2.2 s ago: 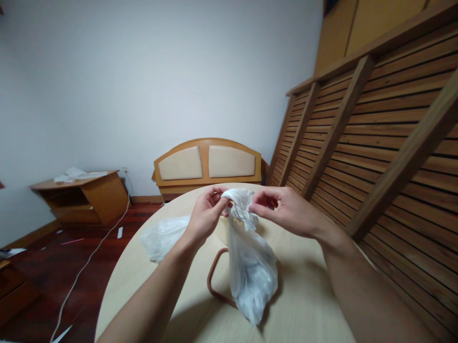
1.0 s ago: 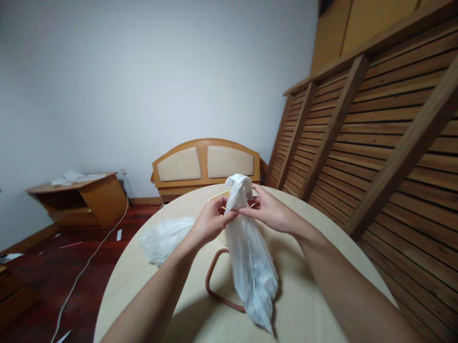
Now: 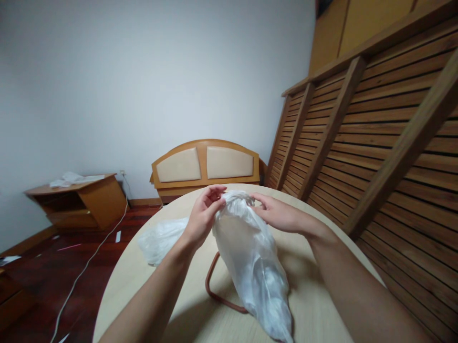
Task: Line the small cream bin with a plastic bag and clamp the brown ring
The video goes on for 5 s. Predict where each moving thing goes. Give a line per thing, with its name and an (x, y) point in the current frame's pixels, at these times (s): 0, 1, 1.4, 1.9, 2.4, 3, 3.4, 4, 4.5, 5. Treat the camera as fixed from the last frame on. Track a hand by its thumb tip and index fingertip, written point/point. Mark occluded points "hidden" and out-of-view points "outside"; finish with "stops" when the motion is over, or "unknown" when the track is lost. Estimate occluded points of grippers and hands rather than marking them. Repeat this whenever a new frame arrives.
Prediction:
white plastic bag with paper scraps: (253, 262) (248, 248) (245, 238) (248, 265) (257, 262) (258, 272) (256, 235) (245, 170) (231, 185) (232, 187)
small cream bin: (224, 204) (224, 204) (224, 204) (224, 204) (224, 204) (224, 204) (224, 204) (228, 223) stops
left hand: (229, 199)/(225, 190) (214, 184)/(210, 194) (190, 181)/(192, 186) (237, 207)/(242, 196) (252, 219)/(253, 214) (250, 219)/(252, 220) (226, 213)/(226, 208) (225, 209)/(218, 190) (220, 198)/(215, 186) (227, 206)/(217, 179)
right hand: (241, 207)/(237, 204) (251, 180)/(253, 167) (292, 160)/(296, 154) (237, 217)/(239, 180) (253, 190)/(247, 187) (255, 220)/(247, 221) (265, 181)/(268, 184) (251, 134)/(249, 132) (227, 162)/(223, 158) (240, 182)/(241, 176)

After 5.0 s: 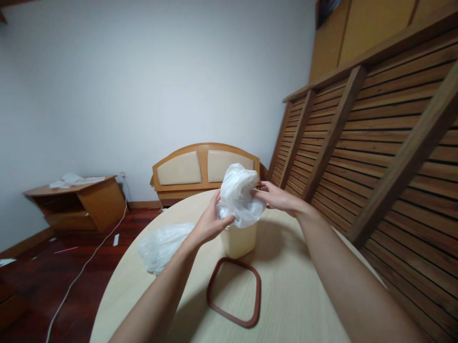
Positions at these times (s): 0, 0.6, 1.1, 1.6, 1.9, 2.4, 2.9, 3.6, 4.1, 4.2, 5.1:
white plastic bag with paper scraps: (240, 196) (235, 197) (237, 198) (238, 201) (240, 201) (250, 217) (243, 206) (244, 210) (244, 217) (248, 229) (252, 271)
small cream bin: (238, 238) (241, 237) (252, 241) stops
left hand: (236, 216)/(224, 187) (236, 215)/(228, 191) (228, 215)/(233, 212) (232, 209)/(230, 198) (237, 209)/(230, 195) (236, 205)/(233, 191) (224, 190)/(219, 198) unknown
right hand: (248, 191)/(249, 185) (243, 202)/(243, 190) (244, 200)/(246, 186) (254, 201)/(251, 180) (250, 212)/(242, 194) (253, 204)/(252, 187) (247, 233)/(239, 212) (271, 231)/(254, 225) (250, 238)/(236, 196) (254, 242)/(241, 190) (246, 229)/(243, 218)

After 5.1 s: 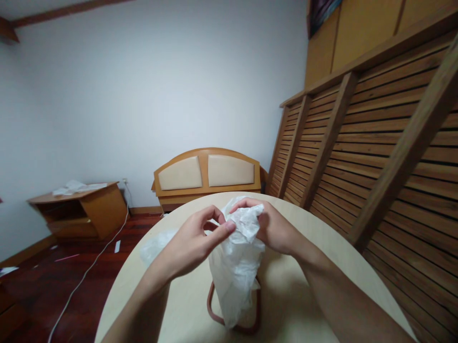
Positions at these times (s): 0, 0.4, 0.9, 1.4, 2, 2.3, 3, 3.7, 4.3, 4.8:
white plastic bag with paper scraps: (236, 259) (243, 259) (228, 257) (240, 226) (239, 207) (238, 210) (244, 231) (239, 225) (239, 225) (240, 229)
left hand: (237, 223)/(226, 231) (247, 239)/(238, 198) (199, 200)/(198, 209) (211, 197)/(202, 199) (222, 218)/(222, 213) (216, 199)/(224, 204) (230, 271)/(237, 265) (231, 191)/(228, 195) (226, 191)/(223, 195) (233, 193)/(229, 195)
right hand: (232, 225)/(231, 216) (231, 218)/(237, 196) (257, 282)/(259, 277) (256, 196)/(260, 197) (261, 212)/(261, 211) (259, 195)/(254, 199) (282, 242)/(275, 248) (261, 205)/(266, 213) (260, 198)/(261, 200) (250, 195)/(253, 200)

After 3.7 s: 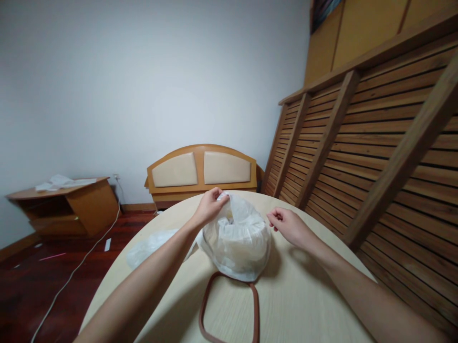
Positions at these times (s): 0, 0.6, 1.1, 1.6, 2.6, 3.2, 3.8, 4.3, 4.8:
white plastic bag with paper scraps: (238, 238) (237, 236) (238, 240) (245, 248) (246, 248) (248, 249) (248, 254) (248, 249) (248, 241)
small cream bin: (241, 251) (241, 251) (241, 251) (241, 251) (241, 251) (241, 251) (244, 245) (247, 243) (248, 234)
left hand: (229, 196)/(225, 201) (223, 195)/(219, 199) (230, 198)/(227, 199) (231, 206)/(228, 209) (242, 205)/(236, 207) (231, 225)/(230, 205) (222, 255)/(221, 237) (237, 258)/(232, 231) (230, 200)/(232, 190)
right hand: (264, 214)/(269, 223) (262, 204)/(263, 206) (251, 200)/(253, 206) (254, 209)/(255, 211) (248, 211)/(249, 210) (272, 207)/(268, 209) (279, 241)/(275, 243) (251, 262)/(262, 219) (254, 252)/(271, 205)

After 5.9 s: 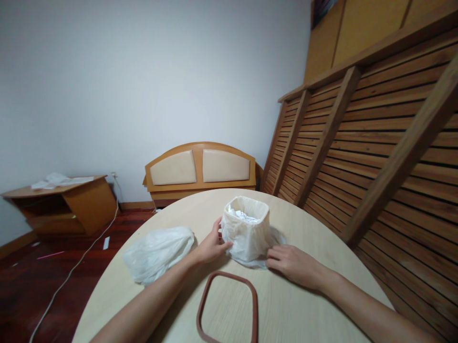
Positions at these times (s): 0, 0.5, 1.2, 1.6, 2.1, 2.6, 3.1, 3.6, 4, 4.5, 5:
white plastic bag with paper scraps: (247, 233) (246, 235) (240, 250) (245, 265) (257, 265) (257, 265) (257, 265) (257, 265) (263, 270) (261, 264) (231, 209)
small cream bin: (246, 229) (247, 231) (240, 242) (244, 252) (252, 254) (252, 254) (252, 254) (252, 254) (257, 258) (255, 251) (227, 204)
brown square ring: (228, 309) (229, 309) (202, 312) (232, 227) (243, 229) (247, 229) (250, 229) (251, 231) (251, 231) (249, 225) (219, 187)
left hand: (235, 244)/(226, 218) (219, 293)/(220, 283) (217, 290)/(227, 295) (226, 212)/(225, 210) (230, 213)/(233, 212) (237, 208)/(237, 212) (255, 247)/(256, 219) (257, 251)/(260, 235) (252, 239)/(248, 212) (256, 251)/(256, 232) (223, 198)/(220, 198)
right hand: (271, 263)/(271, 270) (269, 244)/(265, 243) (256, 247)/(251, 246) (259, 253)/(258, 222) (253, 248)/(252, 215) (260, 247)/(259, 215) (267, 258)/(260, 224) (270, 259)/(258, 232) (265, 249)/(259, 235) (269, 240)/(264, 214) (268, 247)/(267, 231)

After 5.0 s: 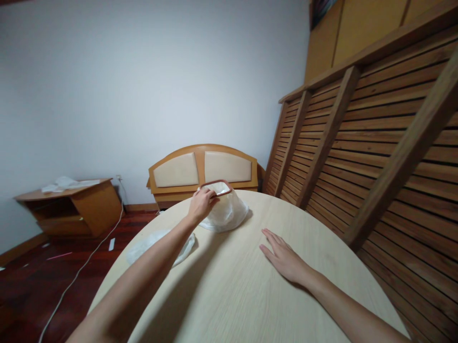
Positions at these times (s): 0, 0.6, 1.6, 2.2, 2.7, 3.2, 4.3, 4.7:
white plastic bag with paper scraps: (225, 210) (179, 213) (165, 218) stops
small cream bin: (222, 205) (178, 210) (167, 214) stops
brown square ring: (215, 189) (171, 198) (163, 203) stops
left hand: (218, 199)/(216, 199) (178, 204)/(175, 203) (219, 258)/(222, 245) (219, 271)/(224, 253) (224, 268)/(227, 252) (225, 268)/(228, 253) (226, 269)/(228, 253) (203, 225)/(205, 224)
right hand: (260, 245)/(260, 230) (249, 258)/(250, 242) (225, 259)/(225, 241) (226, 264)/(228, 245) (229, 265)/(230, 245) (230, 265)/(236, 242) (238, 259)/(234, 244) (238, 260)/(235, 245)

